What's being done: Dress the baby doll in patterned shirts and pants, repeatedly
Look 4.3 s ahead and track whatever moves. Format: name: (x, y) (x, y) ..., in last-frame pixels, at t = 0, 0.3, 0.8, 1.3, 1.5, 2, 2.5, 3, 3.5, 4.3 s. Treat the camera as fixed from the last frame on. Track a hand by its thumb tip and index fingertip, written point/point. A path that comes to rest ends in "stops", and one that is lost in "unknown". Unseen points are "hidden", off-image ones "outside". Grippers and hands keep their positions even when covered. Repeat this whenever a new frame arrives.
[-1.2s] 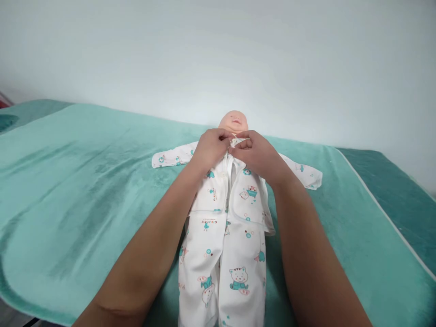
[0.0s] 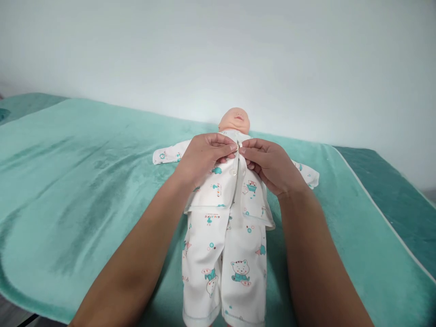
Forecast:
left hand: (241, 146)/(235, 148) (242, 148)/(234, 147) (239, 153)/(233, 146) (235, 153)/(228, 145) (231, 153)/(226, 143) (233, 152)/(223, 148) (229, 156)/(226, 149) (232, 172)/(231, 174) (237, 177)/(232, 178) (239, 171)/(232, 173)
right hand: (237, 149)/(241, 150) (234, 155)/(236, 149) (226, 163)/(232, 151) (229, 165)/(230, 152) (229, 168)/(229, 153) (233, 177)/(238, 172) (233, 175)/(245, 183) (236, 174)/(247, 187) (235, 166)/(247, 189) (239, 160)/(242, 181)

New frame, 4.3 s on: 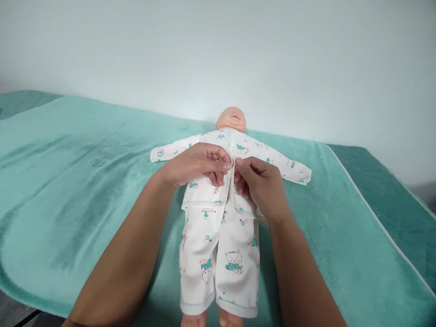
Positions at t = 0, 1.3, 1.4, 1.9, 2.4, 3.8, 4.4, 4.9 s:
left hand: (235, 167)/(228, 169) (234, 169)/(228, 169) (236, 175)/(228, 170) (231, 174)/(225, 167) (229, 175)/(225, 169) (232, 142)/(237, 134) (231, 142)/(235, 133) (231, 144)/(238, 138)
right hand: (234, 157)/(237, 177) (228, 179)/(233, 170) (227, 177)/(233, 171) (228, 178)/(234, 171) (228, 170)/(233, 177) (231, 156)/(234, 138) (236, 139)/(227, 137) (237, 138)/(234, 130)

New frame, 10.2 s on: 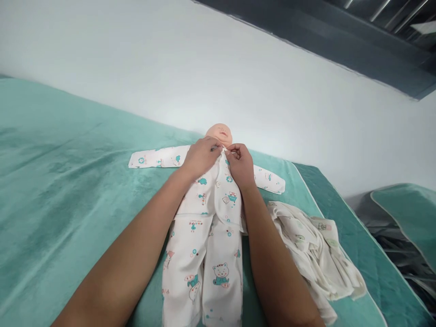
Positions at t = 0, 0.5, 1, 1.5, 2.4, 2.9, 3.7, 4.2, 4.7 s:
left hand: (220, 147)/(223, 151) (219, 151)/(218, 151) (219, 148)/(221, 152) (217, 153)/(223, 151) (223, 151)/(220, 156) (221, 165)/(220, 166) (220, 187)/(219, 184) (222, 184)/(214, 185) (222, 176)/(216, 181)
right hand: (227, 152)/(229, 149) (226, 151)/(227, 149) (226, 153)/(227, 152) (226, 152)/(226, 151) (233, 150)/(236, 151) (226, 159)/(228, 163) (222, 175)/(227, 178) (218, 175)/(223, 181) (222, 169)/(227, 175)

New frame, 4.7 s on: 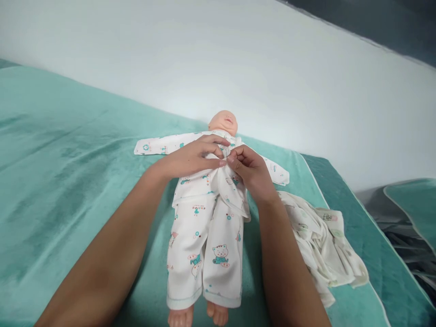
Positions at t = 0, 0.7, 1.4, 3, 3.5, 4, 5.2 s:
baby doll: (219, 155) (219, 155) (214, 155) (218, 155) (221, 154) (213, 150) (207, 154)
white shirt with teal print: (217, 176) (216, 176) (183, 167) (178, 169) (253, 172) (253, 178) (244, 185)
white pants with teal print: (206, 249) (206, 249) (206, 249) (206, 249) (206, 249) (206, 249) (202, 223)
left hand: (226, 163)/(220, 168) (229, 158)/(214, 165) (195, 138)/(195, 136) (177, 141)/(182, 138) (234, 146)/(237, 142) (243, 155)/(249, 153) (213, 143)/(203, 139)
right hand: (226, 155)/(232, 161) (228, 154)/(231, 162) (210, 139)/(211, 133) (210, 130)/(204, 127) (260, 158)/(256, 149) (266, 160)/(260, 155) (218, 150)/(222, 144)

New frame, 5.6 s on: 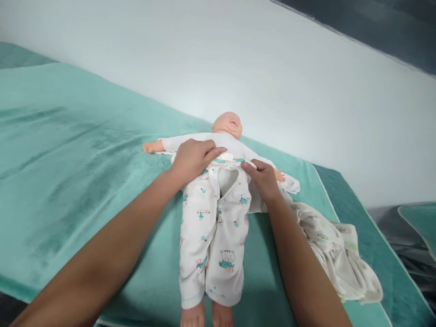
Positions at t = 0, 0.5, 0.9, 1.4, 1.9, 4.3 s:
white shirt with teal print: (256, 193) (256, 193) (256, 193) (256, 193) (256, 193) (222, 168)
white pants with teal print: (215, 227) (215, 231) (214, 229) (215, 238) (218, 256) (143, 212)
left hand: (223, 148)/(208, 161) (192, 182)/(185, 184) (199, 212)/(197, 194) (195, 293)/(201, 214) (196, 287)/(201, 258) (136, 207)/(130, 205)
right hand: (241, 161)/(254, 174) (244, 193)/(252, 203) (234, 216)/(237, 210) (234, 301)/(237, 221) (236, 286)/(251, 285) (224, 148)/(233, 146)

